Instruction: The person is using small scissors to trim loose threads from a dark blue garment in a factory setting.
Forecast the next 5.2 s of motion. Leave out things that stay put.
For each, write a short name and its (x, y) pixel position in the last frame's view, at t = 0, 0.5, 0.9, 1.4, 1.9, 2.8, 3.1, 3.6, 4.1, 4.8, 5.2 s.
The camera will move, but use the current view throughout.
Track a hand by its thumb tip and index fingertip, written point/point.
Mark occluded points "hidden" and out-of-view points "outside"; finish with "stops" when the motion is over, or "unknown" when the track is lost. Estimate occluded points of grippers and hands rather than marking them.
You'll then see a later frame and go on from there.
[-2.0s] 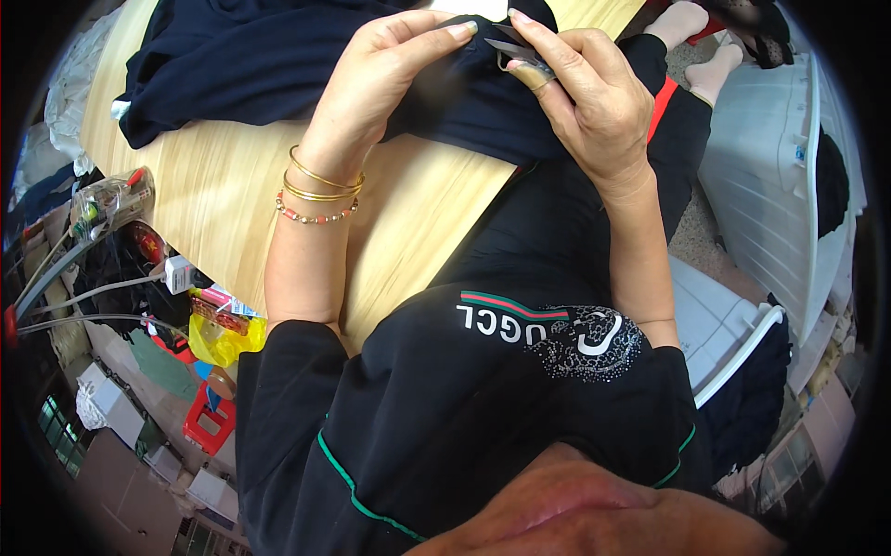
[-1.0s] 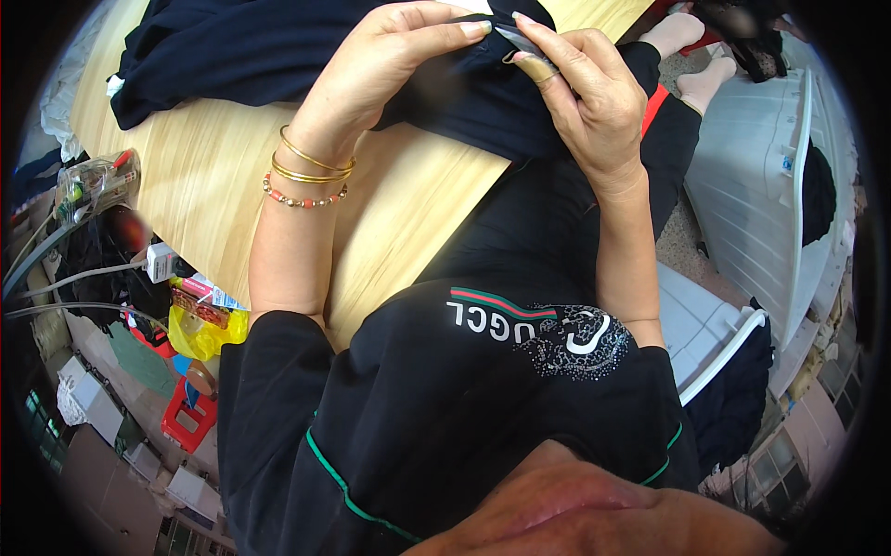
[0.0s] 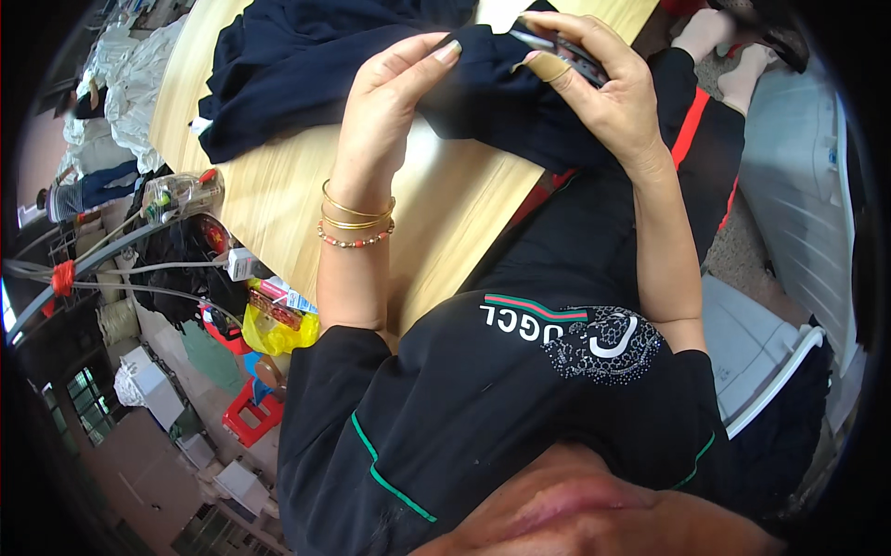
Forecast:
small metal thread snips: (560, 51) (534, 68) (530, 63) (581, 36) (492, 59) (638, 99) (681, 150) (699, 161) (696, 173) (689, 156) (690, 150)
dark blue garment: (341, 72) (360, 63) (356, 64) (343, 81) (323, 93) (395, 18) outside outside hidden hidden hidden
left hand: (444, 51)/(459, 35) (461, 56)/(481, 43) (459, 57)/(478, 43) (448, 69)/(444, 47) (419, 65)/(430, 57) (422, 70)/(351, 24) outside (678, 57)/(674, 11) (646, 91)/(649, 50) (635, 82)/(634, 51) outside
right hand: (528, 60)/(528, 20) (524, 72)/(521, 32) (519, 67)/(514, 31) (539, 37)/(544, 40) (480, 66)/(471, 21) (621, 100)/(631, 66) (665, 147)/(683, 121) (696, 150)/(701, 137) (702, 155)/(704, 140) (690, 142)/(692, 128) (690, 143)/(693, 131)

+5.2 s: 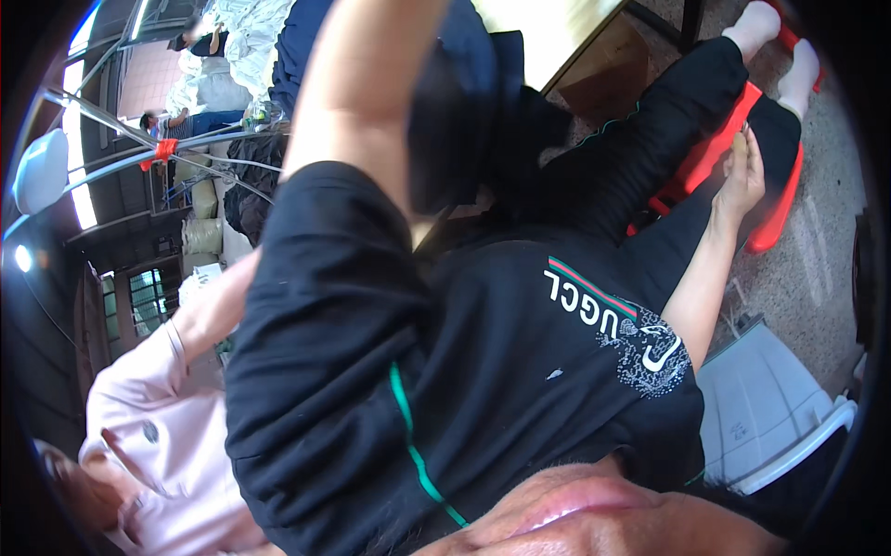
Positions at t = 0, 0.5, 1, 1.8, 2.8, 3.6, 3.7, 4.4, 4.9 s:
small metal thread snips: (741, 147) (744, 150) (669, 135) (596, 124) (679, 142) (695, 140) (725, 133) (635, 101) (643, 110)
bundle of dark blue buttoned garments: (452, 97) (452, 97) (452, 97) (477, 146) (546, 129) (526, 133) (516, 136) (479, 131) (495, 116)
left hand: outside (384, 42)/(383, 27) (429, 63)/(419, 40) (501, 76)/(508, 71) (607, 82)/(622, 76) (610, 98)/(626, 90) (584, 89)/(596, 78) (575, 79)/(594, 68) (581, 87)/(595, 86)
right hand: (738, 137)/(745, 126) (738, 140)/(745, 127) (641, 125)/(650, 93) (565, 134)/(568, 127) (657, 136)/(679, 103) (663, 140)/(675, 120) (688, 128)/(696, 119) (622, 110)/(623, 77) (606, 111)/(620, 91)

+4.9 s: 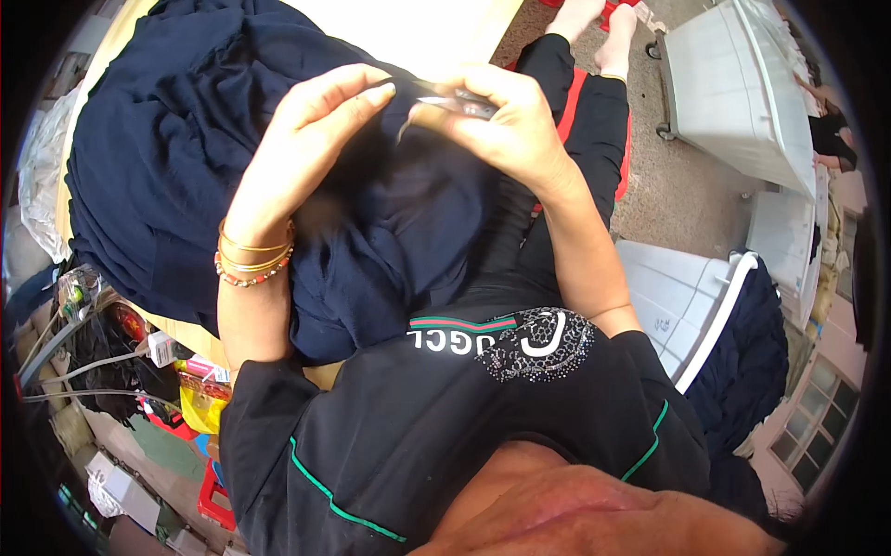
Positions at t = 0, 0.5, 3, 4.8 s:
small metal thread snips: (459, 103) (517, 57) (503, 160) (561, 166)
bundle of dark blue buttoned garments: (285, 174) (293, 205) (295, 211) (296, 249)
left hand: (382, 99)/(397, 93) (330, 85)/(337, 79) (308, 6)/outside (125, 493)/(145, 461)
right hand: (416, 120)/(426, 90) (475, 63)/(488, 61) (470, 179)/(469, 126) (511, 196)/(488, 155)

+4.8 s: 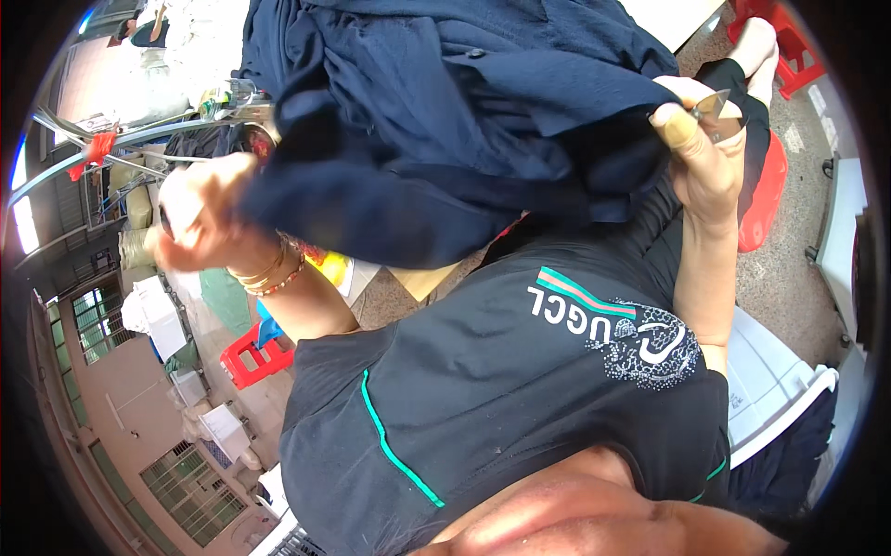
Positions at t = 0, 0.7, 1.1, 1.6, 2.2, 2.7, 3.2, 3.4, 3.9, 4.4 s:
small metal thread snips: (714, 114) (735, 83) (642, 94) (616, 67) (613, 66) (630, 70) (610, 38) (555, 56) (542, 32) outside
bundle of dark blue buttoned garments: (452, 118) (507, 117) (510, 106) (503, 107) (497, 107) (491, 108) (471, 108) (470, 109) (461, 119) (489, 119)
left hand: (156, 235)/(201, 214) (544, 41)/(561, 30) (545, 48)/(558, 37) (524, 42)/(541, 32) unknown
right hand: (667, 125)/(655, 82) (723, 85)/(711, 70) (622, 99)/(637, 47) (612, 80)/(624, 36) (613, 82)/(616, 36) (603, 80)/(611, 65) (579, 42)/(584, 2) (547, 66)/(535, 19) (532, 48)/(522, 14) outside

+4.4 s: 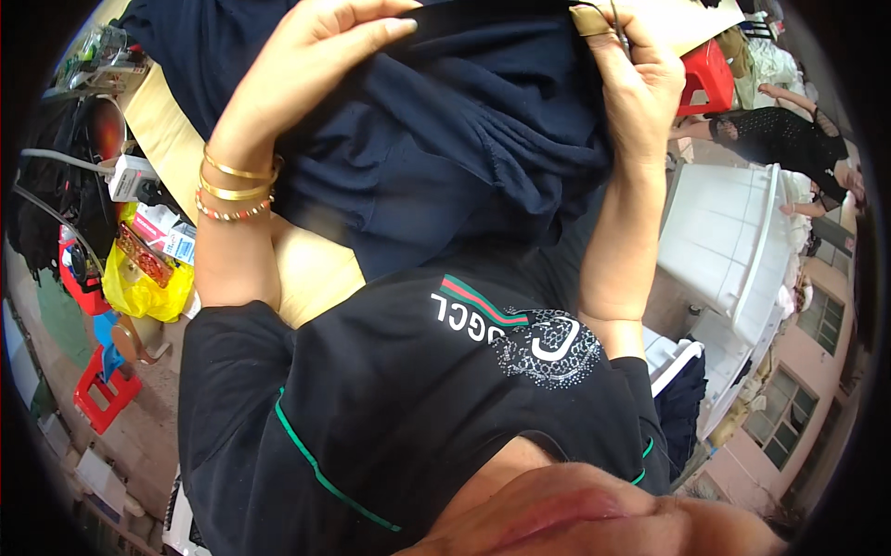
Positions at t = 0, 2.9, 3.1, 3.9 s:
small metal thread snips: (618, 28) (661, 171) (567, 191) (720, 180)
bundle of dark blue buttoned garments: (411, 125) hidden (437, 115) (504, 124)
right hand: (601, 28)/(598, 19) (647, 174)/(621, 157) (543, 202)/(539, 164) (697, 185)/(703, 144)

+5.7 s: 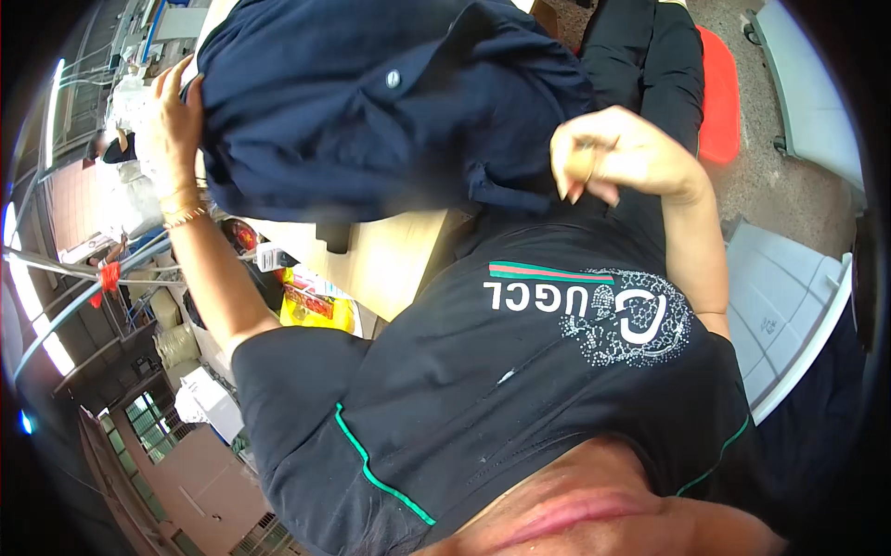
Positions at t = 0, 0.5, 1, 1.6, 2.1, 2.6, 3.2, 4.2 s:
small metal thread snips: hidden (581, 109) (555, 71) (553, 72) (555, 73) (568, 72) (567, 44) (498, 93)
bundle of dark blue buttoned garments: (383, 111) (377, 109) (378, 103) (388, 113) (385, 128) (386, 134) (382, 152) (382, 156)
left hand: (201, 72)/(189, 53) (480, 66)/(462, 53) (432, 67)/(451, 50) (479, 78)/(494, 55) (477, 81)/(489, 56) (490, 82)/(504, 64) (440, 102)/(458, 81) (453, 113)/(466, 89)
right hand: (565, 163)/(573, 183) (547, 126)/(546, 116) (526, 86)/(522, 34) (545, 90)/(533, 32) (556, 89)/(543, 39) (540, 86)/(536, 37) (530, 52)/(538, 19) (508, 109)/(485, 64)

